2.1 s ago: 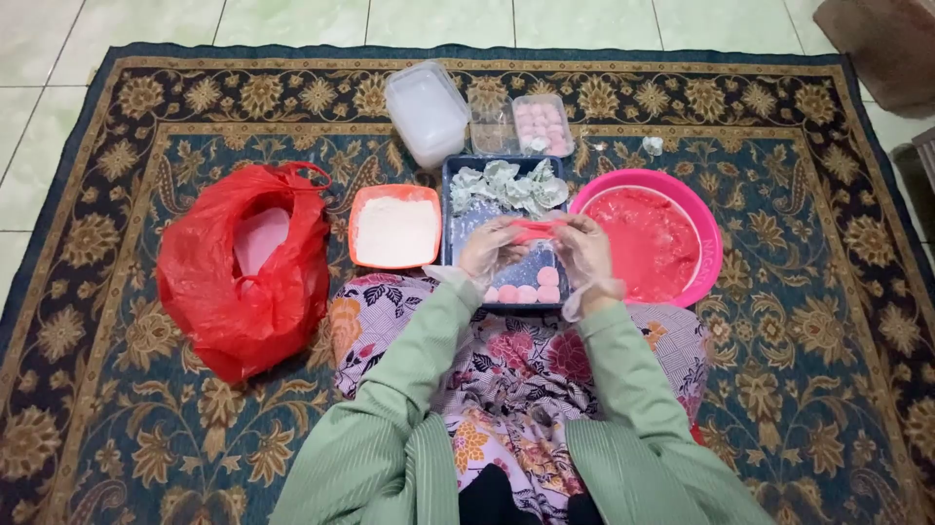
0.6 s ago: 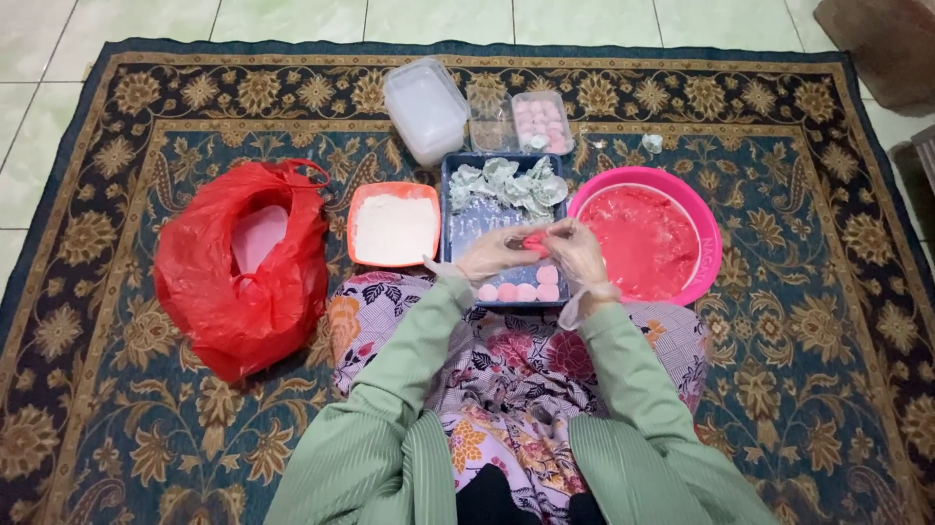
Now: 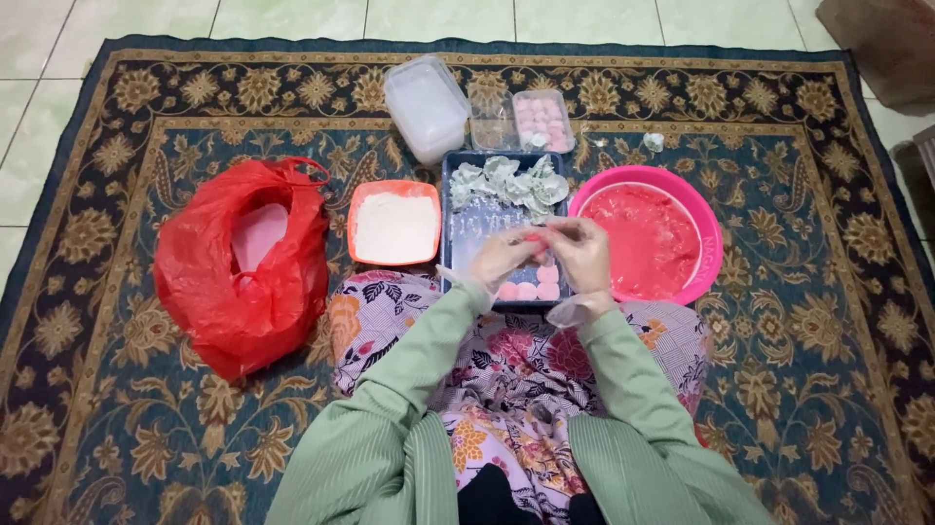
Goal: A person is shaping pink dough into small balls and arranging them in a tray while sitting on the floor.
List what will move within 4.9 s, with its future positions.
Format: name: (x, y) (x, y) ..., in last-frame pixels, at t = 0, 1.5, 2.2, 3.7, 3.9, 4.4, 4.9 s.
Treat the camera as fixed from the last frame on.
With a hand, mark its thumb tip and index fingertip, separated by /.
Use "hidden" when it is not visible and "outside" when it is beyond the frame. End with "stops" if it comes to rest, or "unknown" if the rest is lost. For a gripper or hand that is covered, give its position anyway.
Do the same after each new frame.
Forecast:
pink dough ball: (536, 239) (535, 232) (521, 236) (517, 234) (511, 218) (515, 222) (504, 225)
left hand: (544, 245)/(549, 232) (533, 232)/(525, 228) (507, 212)/(508, 214) (520, 217)/(529, 219) (510, 215)/(512, 207) (509, 219)/(514, 212) (507, 226)/(507, 216)
right hand: (536, 232)/(545, 223) (532, 236)/(536, 226) (520, 227)/(520, 229) (513, 230)/(518, 216) (509, 226)/(524, 206) (516, 225)/(533, 198) (501, 229)/(507, 212)

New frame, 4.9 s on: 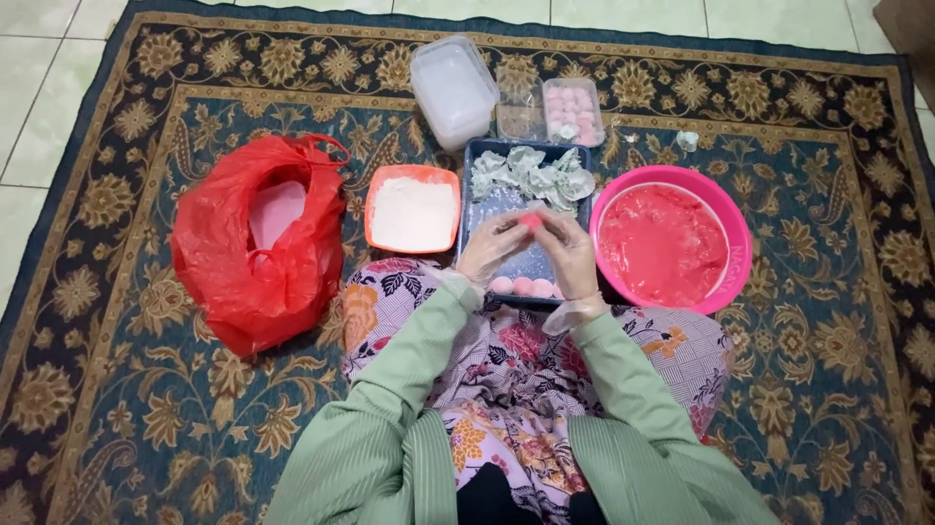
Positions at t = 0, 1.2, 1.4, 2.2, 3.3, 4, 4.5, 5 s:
pink dough ball: (530, 222) (424, 195) (425, 210) (437, 224) hidden hidden hidden hidden
left hand: (534, 224)/(533, 212) (406, 164)/(412, 176) (409, 203)/(406, 202) (433, 220)/(441, 220) (404, 223)/(397, 213) (442, 219)/(445, 204) (436, 228)/(445, 219) (412, 208)/(411, 190)
right hand: (527, 226)/(535, 208) (584, 238)/(616, 211) (588, 237)/(621, 211) stops

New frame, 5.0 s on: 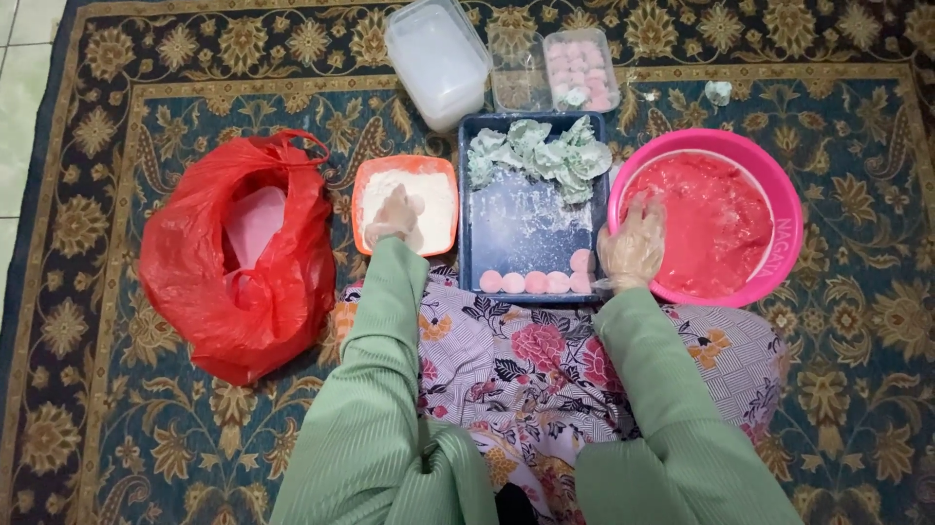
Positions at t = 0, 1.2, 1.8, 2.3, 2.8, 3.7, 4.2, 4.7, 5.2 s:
pink dough ball: hidden hidden hidden hidden hidden (412, 216) (412, 203) (420, 206) (494, 220)
left hand: (404, 206)/(401, 185) (418, 209)/(424, 205) (429, 200)/(429, 203) (413, 195)/(404, 207) (423, 192)/(421, 209) (411, 175)/(412, 200) (397, 163)/(405, 198) (402, 173)/(418, 192) (413, 180)/(420, 194)

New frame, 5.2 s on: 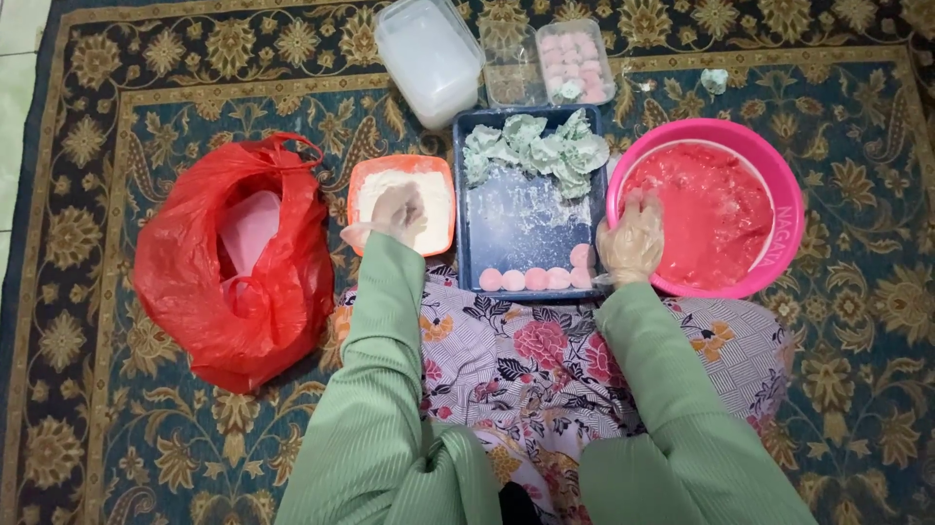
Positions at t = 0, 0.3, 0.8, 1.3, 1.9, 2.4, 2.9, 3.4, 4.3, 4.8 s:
pink dough ball: (490, 218) (529, 224) (586, 232) (578, 245) (569, 260) (580, 268) (598, 279) stops
left hand: (407, 180)/(414, 193) (455, 184)/(442, 201) (551, 249)/(556, 226) (580, 238)/(578, 234) (562, 253)/(562, 244) (685, 307)/(663, 254) (708, 294)/(704, 289) (638, 272)/(632, 264) (639, 276)/(632, 263) (661, 241)/(692, 183)
right hand: (609, 218)/(636, 188) (611, 218)/(637, 188) (611, 218)/(636, 187) (611, 217)/(636, 187) (613, 206)/(649, 180) (717, 189)/(687, 163) (725, 190)/(667, 160) (683, 240)/(683, 217) (665, 253)/(659, 246) (679, 233)/(717, 174)

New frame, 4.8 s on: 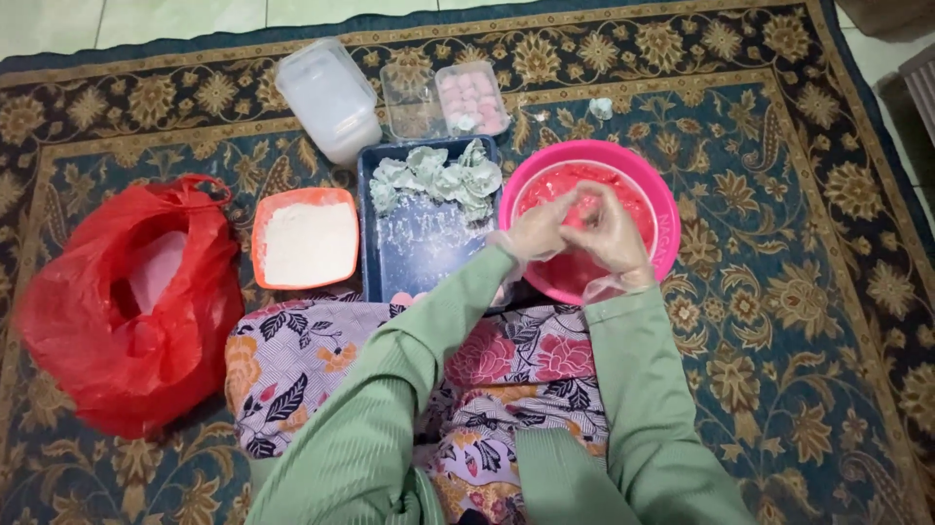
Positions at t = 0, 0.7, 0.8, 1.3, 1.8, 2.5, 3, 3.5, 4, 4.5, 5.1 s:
pink dough piece: (587, 211) (537, 205) (539, 207) (527, 199) (538, 196) (526, 195) (426, 229) (416, 225) (418, 213) (431, 234) (448, 230)
left hand: (561, 247)/(581, 191) (548, 214)/(540, 200) (549, 225)/(541, 199) (533, 197)/(530, 193) (541, 193)/(538, 194) (524, 184)/(525, 179) (421, 226)/(420, 226) (413, 221)/(407, 223) (419, 204)/(424, 205) (442, 238)/(438, 225) (439, 240)/(445, 229)
right hand: (551, 232)/(579, 176) (539, 219)/(531, 243) (535, 231)/(534, 242) (536, 226)/(544, 179) (534, 213)/(544, 177) (589, 185)/(597, 178) (555, 222)/(563, 228) (586, 159)/(590, 149) (479, 200)/(479, 183) (421, 241)/(434, 218) (469, 214)/(475, 211)

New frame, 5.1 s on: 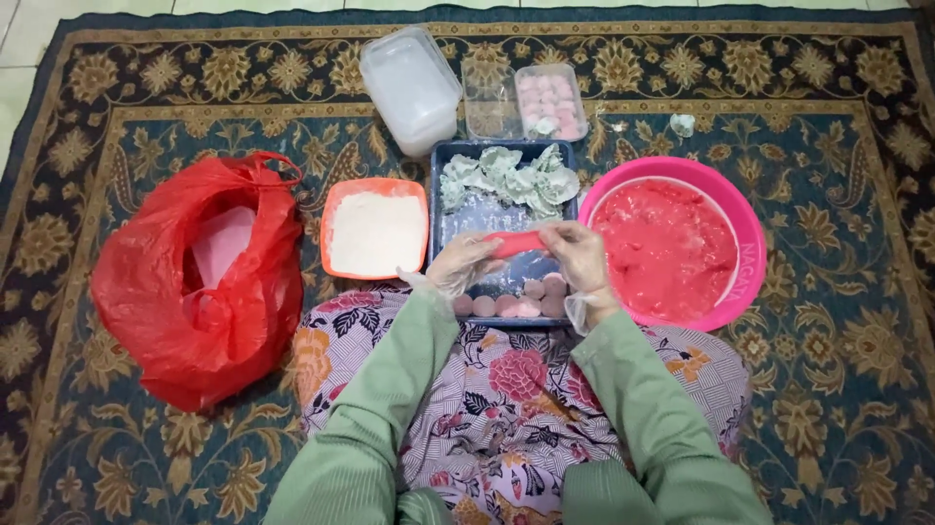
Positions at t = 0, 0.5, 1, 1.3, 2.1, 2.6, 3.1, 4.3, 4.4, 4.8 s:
left hand: (508, 251)/(513, 240) (477, 221)/(498, 228) (473, 215)/(495, 224) (491, 221)/(534, 241) (509, 233)/(508, 240) (505, 236)/(512, 226) (509, 240)/(527, 242) (497, 239)/(527, 226) (522, 228)/(543, 222) (514, 238)/(524, 240)
right hand: (540, 227)/(544, 224) (561, 223)/(556, 214) (556, 235)/(539, 228) (508, 262)/(517, 251) (508, 260)/(511, 247) (538, 242)/(543, 226) (509, 261)/(515, 236) (554, 234)/(548, 224) (536, 247)/(533, 234) (515, 263)/(524, 230)

